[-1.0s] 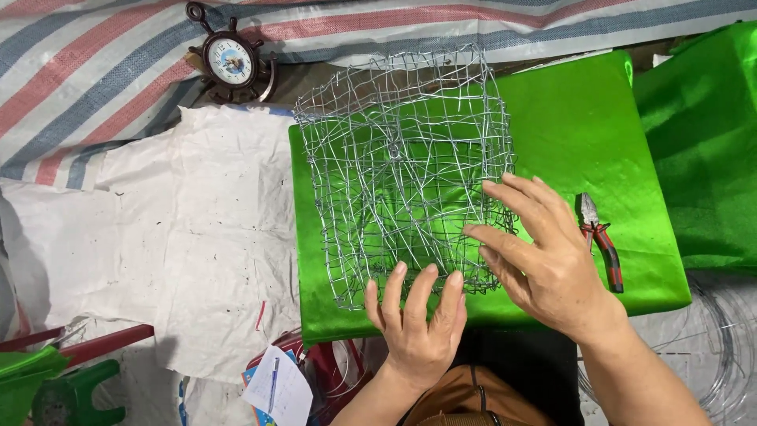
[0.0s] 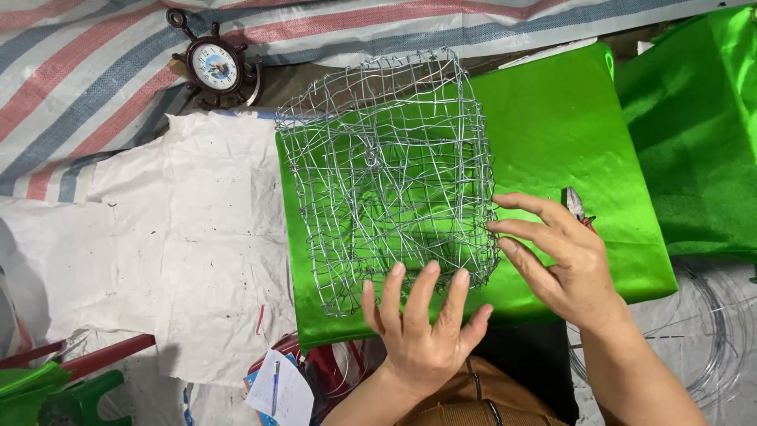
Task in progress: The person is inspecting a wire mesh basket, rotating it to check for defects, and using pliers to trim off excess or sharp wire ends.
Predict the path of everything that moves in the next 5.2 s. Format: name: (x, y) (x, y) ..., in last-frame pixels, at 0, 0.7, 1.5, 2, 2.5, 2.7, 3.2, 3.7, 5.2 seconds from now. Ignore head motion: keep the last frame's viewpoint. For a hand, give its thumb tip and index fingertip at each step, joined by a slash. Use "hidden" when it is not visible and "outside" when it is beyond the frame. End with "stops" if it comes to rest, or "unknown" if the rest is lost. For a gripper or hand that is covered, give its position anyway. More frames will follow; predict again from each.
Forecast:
wire mesh basket: (388, 183) (386, 173) (383, 178) (384, 180) (378, 183) (376, 186) (380, 188) (400, 181) (466, 239)
left hand: (492, 309)/(463, 273) (491, 278)/(488, 263) (492, 276)/(488, 262) (492, 279)/(488, 264) (492, 273)/(487, 264) (490, 274)/(484, 263) (294, 305)/(248, 284) (298, 256)/(311, 224) (335, 311)/(354, 265)
right hand: (502, 243)/(492, 224) (485, 246)/(476, 227) (505, 215)/(494, 204) (471, 196)/(476, 179) (459, 191)/(474, 185) (455, 184)/(473, 183) (541, 225)/(529, 195) (514, 235)/(496, 211) (553, 216)/(527, 209)

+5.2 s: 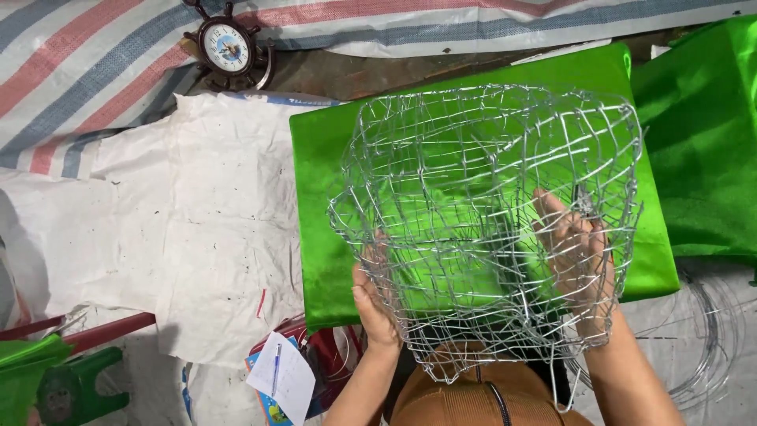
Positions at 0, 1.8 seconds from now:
wire mesh basket: (487, 225) (473, 202)
left hand: (354, 289)/(372, 246) (344, 255)/(373, 227)
right hand: (570, 207)/(546, 199) (583, 202)/(543, 180)

